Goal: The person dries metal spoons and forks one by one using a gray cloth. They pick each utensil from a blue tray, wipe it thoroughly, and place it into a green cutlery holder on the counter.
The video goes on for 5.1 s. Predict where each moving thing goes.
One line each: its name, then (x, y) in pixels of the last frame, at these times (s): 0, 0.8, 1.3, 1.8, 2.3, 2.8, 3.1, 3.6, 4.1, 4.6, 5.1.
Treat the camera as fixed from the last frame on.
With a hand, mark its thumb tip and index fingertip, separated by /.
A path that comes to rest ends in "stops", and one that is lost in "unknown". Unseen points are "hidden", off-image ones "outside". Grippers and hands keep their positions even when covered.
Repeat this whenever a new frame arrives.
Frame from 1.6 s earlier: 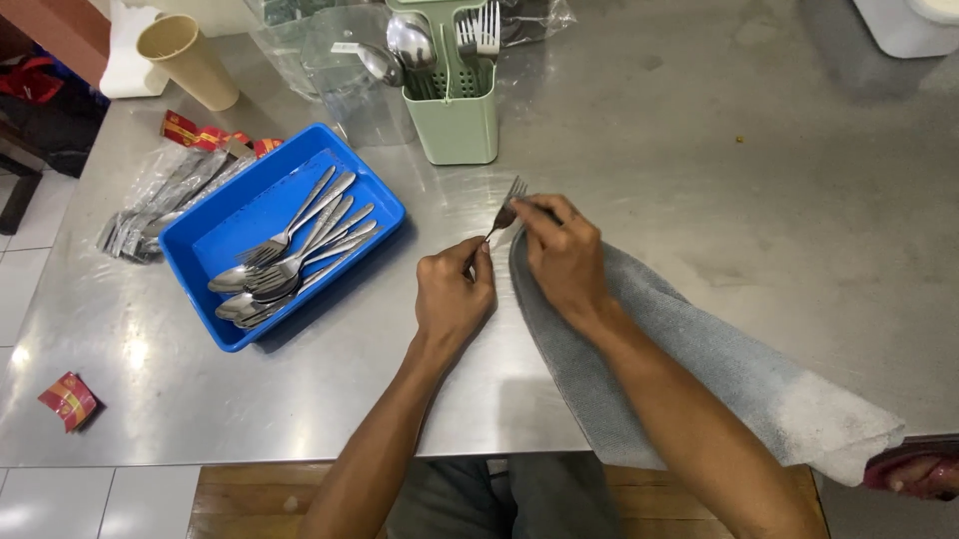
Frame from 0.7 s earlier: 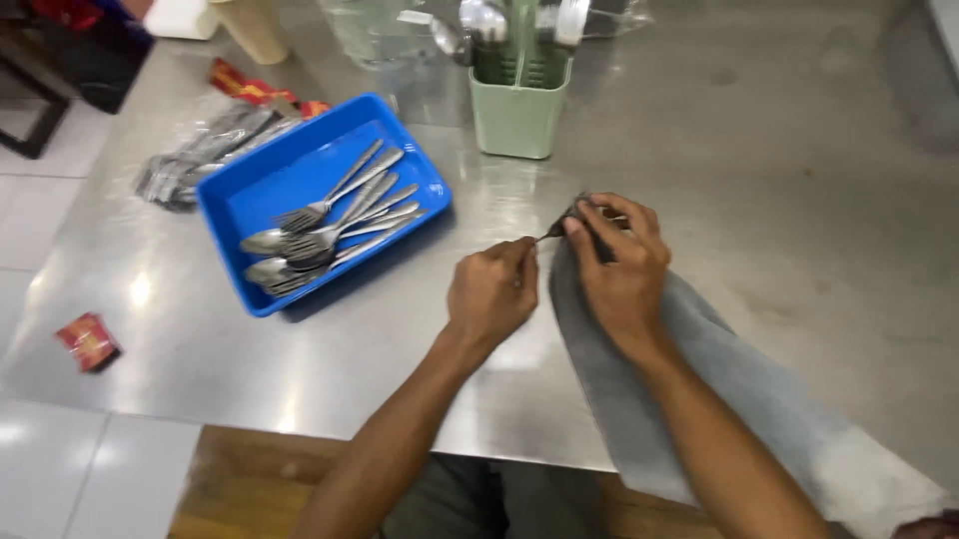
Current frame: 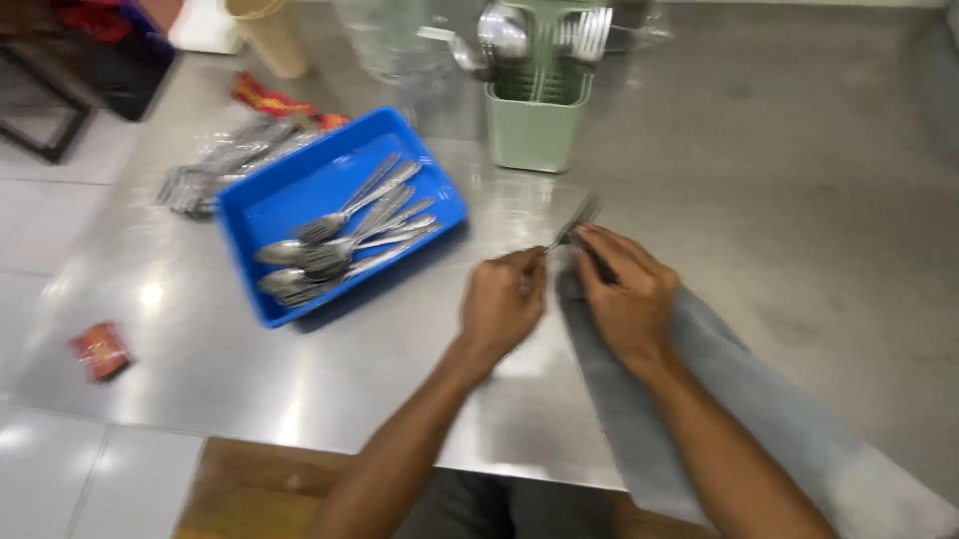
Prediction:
metal fork: (551, 247) (552, 248) (555, 250) (562, 253) (562, 255) (554, 251) (563, 263) (564, 257) (565, 259) (567, 262) (562, 254)
left hand: (536, 258)/(543, 248) (541, 264)/(548, 255) (545, 263)/(548, 256) (549, 266)/(555, 256) (545, 266)/(551, 253) (542, 267)/(547, 258) (551, 273)/(553, 269) (553, 270)/(555, 264) stops
right hand: (571, 243)/(572, 231) (570, 245)/(571, 242) (588, 228)/(589, 222) (610, 228)/(598, 220) (589, 237)/(594, 219) (577, 242)/(582, 233) (606, 226)/(610, 218) (595, 232)/(600, 225) (607, 222)/(611, 218) (619, 220)/(624, 214) (588, 235)/(593, 229)

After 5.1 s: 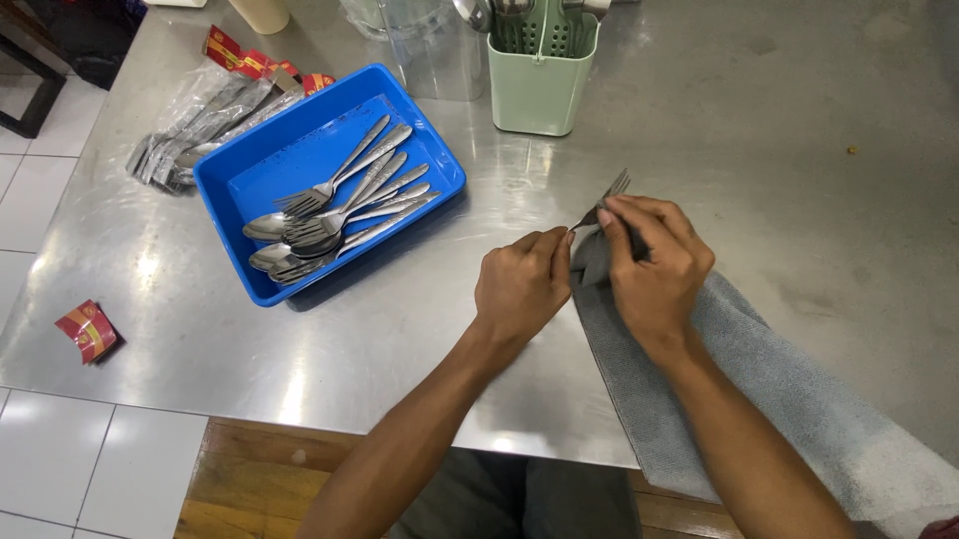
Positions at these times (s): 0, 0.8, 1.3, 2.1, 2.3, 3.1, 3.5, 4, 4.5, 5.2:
metal fork: (575, 226) (568, 225) (573, 228) (567, 221) (566, 218) (566, 224) (552, 212) (560, 210) (567, 221) (580, 225)
gray cloth: (743, 371) (737, 362) (745, 360) (761, 369) (771, 375) (758, 372) (781, 375) (752, 369) (765, 368) (768, 371)
left hand: (564, 238)/(564, 234) (556, 235)/(556, 230) (561, 237)/(563, 231) (560, 231)/(561, 228) (555, 230)/(559, 224) (554, 232)/(557, 227) (546, 222)/(546, 224) (552, 223)/(555, 225) (553, 221)/(557, 227) (564, 240)/(585, 232)
right hand: (604, 205)/(610, 198) (588, 215)/(585, 215) (608, 196)/(608, 191) (581, 221)/(569, 221) (590, 209)/(593, 203) (583, 210)/(587, 205) (656, 177)/(659, 174) (622, 188)/(624, 186) (642, 182)/(647, 175) (614, 202)/(619, 193)

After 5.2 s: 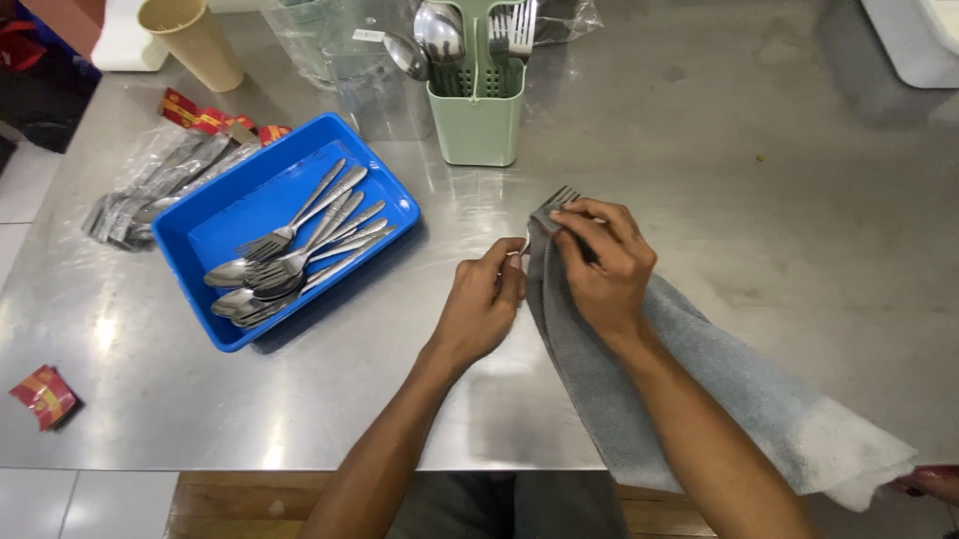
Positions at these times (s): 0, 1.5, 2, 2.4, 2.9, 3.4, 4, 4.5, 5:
right hand: (552, 220)/(555, 212) (532, 235)/(536, 219) (558, 220)/(546, 213) (562, 225)/(541, 215) (557, 222)/(536, 223) (552, 226)/(537, 221) (537, 229)/(537, 217) (544, 225)/(539, 214) (548, 213)/(568, 198)

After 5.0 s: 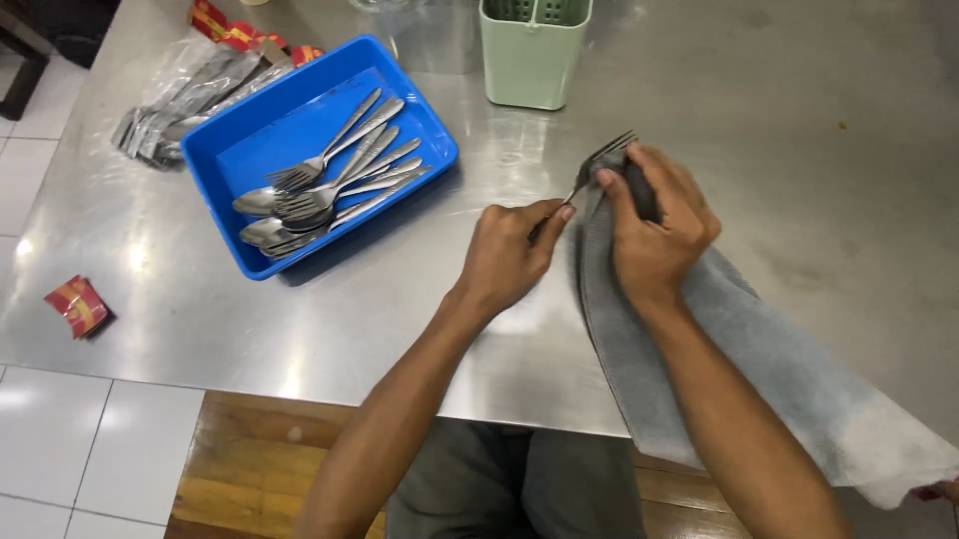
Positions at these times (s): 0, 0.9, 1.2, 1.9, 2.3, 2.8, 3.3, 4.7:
left hand: (565, 213)/(571, 206) (549, 213)/(553, 202) (557, 217)/(565, 204) (553, 218)/(564, 208) (557, 222)/(570, 209) (554, 216)/(561, 203) (590, 224)/(565, 208) (560, 198)/(561, 252)
right hand: (602, 164)/(627, 148) (566, 193)/(565, 174) (617, 168)/(603, 159) (613, 169)/(606, 157) (617, 168)/(607, 161) (592, 183)/(596, 159) (581, 205)/(593, 174) (573, 203)/(582, 175)

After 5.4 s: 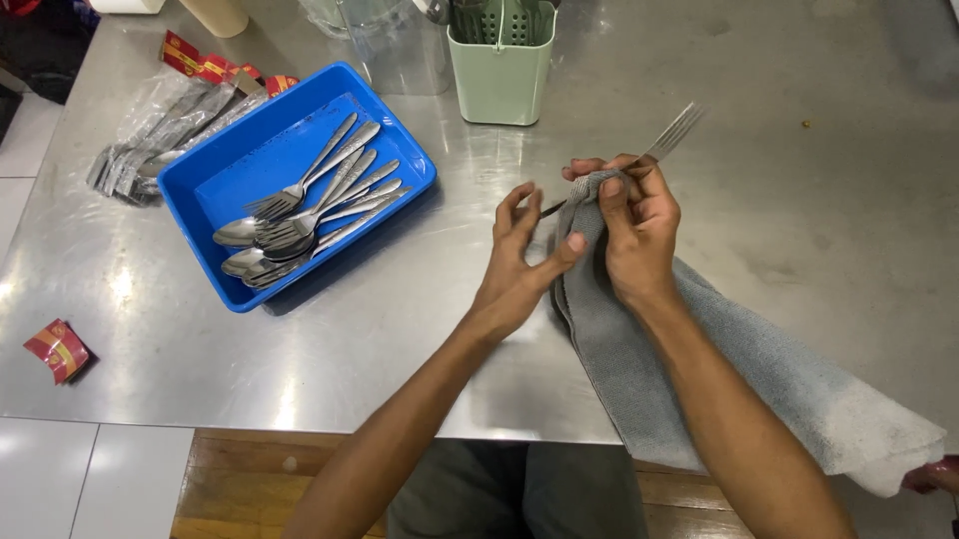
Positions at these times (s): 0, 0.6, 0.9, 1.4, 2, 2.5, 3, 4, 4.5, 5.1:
metal fork: (617, 174) (607, 202) (617, 186) (661, 154) (631, 165) (616, 197) (627, 164) (625, 163) (591, 173) (599, 184)
left hand: (588, 232)/(535, 195) (595, 220)/(616, 219) (578, 226)/(605, 258) (556, 217)/(561, 222) (548, 235)/(563, 242) (527, 229)/(540, 247) (538, 223)/(549, 254) (535, 215)/(544, 211) (526, 224)/(536, 228) (533, 227)/(540, 232)
right hand: (609, 176)/(607, 166) (595, 207)/(588, 200) (619, 186)/(605, 187) (662, 153)/(654, 158) (630, 164)/(628, 173) (540, 229)/(556, 231) (571, 200)/(575, 208) (622, 162)/(622, 166) (545, 210)/(553, 204) (588, 180)/(595, 188)

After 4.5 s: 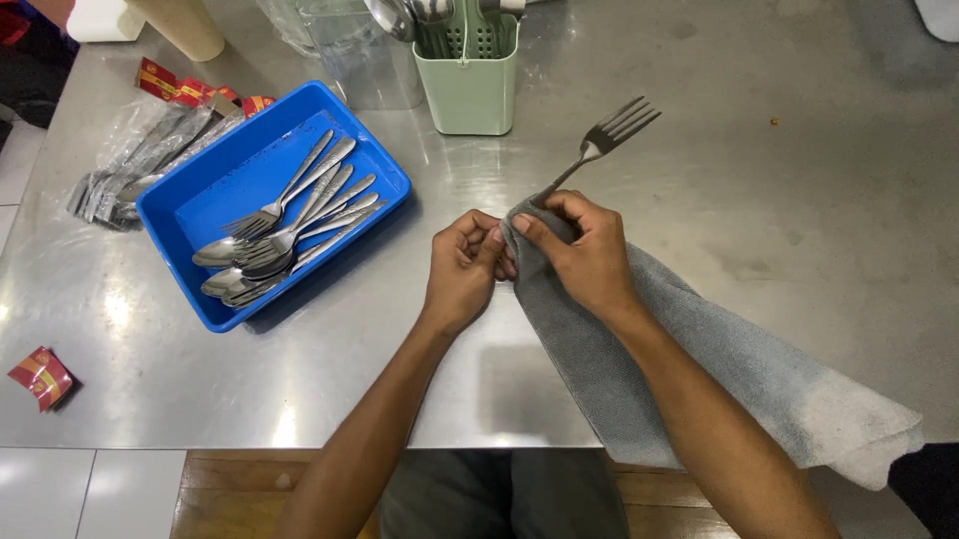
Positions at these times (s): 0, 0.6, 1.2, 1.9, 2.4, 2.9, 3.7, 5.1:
metal fork: (563, 178) (572, 188) (563, 179) (594, 179) (601, 157) (597, 165) (588, 187) (597, 178)
gray cloth: (701, 335) (708, 338) (694, 336) (703, 340) (704, 334) (705, 337) (697, 345) (725, 345)
left hand: (503, 230)/(513, 234) (510, 233)/(518, 238) (516, 234)/(525, 241) (510, 228)/(516, 249) (509, 238)/(525, 236) (516, 239)/(529, 248) (504, 232)/(512, 263) (523, 228)/(525, 237)
right hand: (518, 217)/(526, 210) (559, 185)/(567, 192) (517, 212)/(534, 218) (520, 220)/(526, 214) (529, 212)/(529, 205) (529, 227)/(533, 230) (516, 219)/(530, 236) (608, 161)/(614, 180)

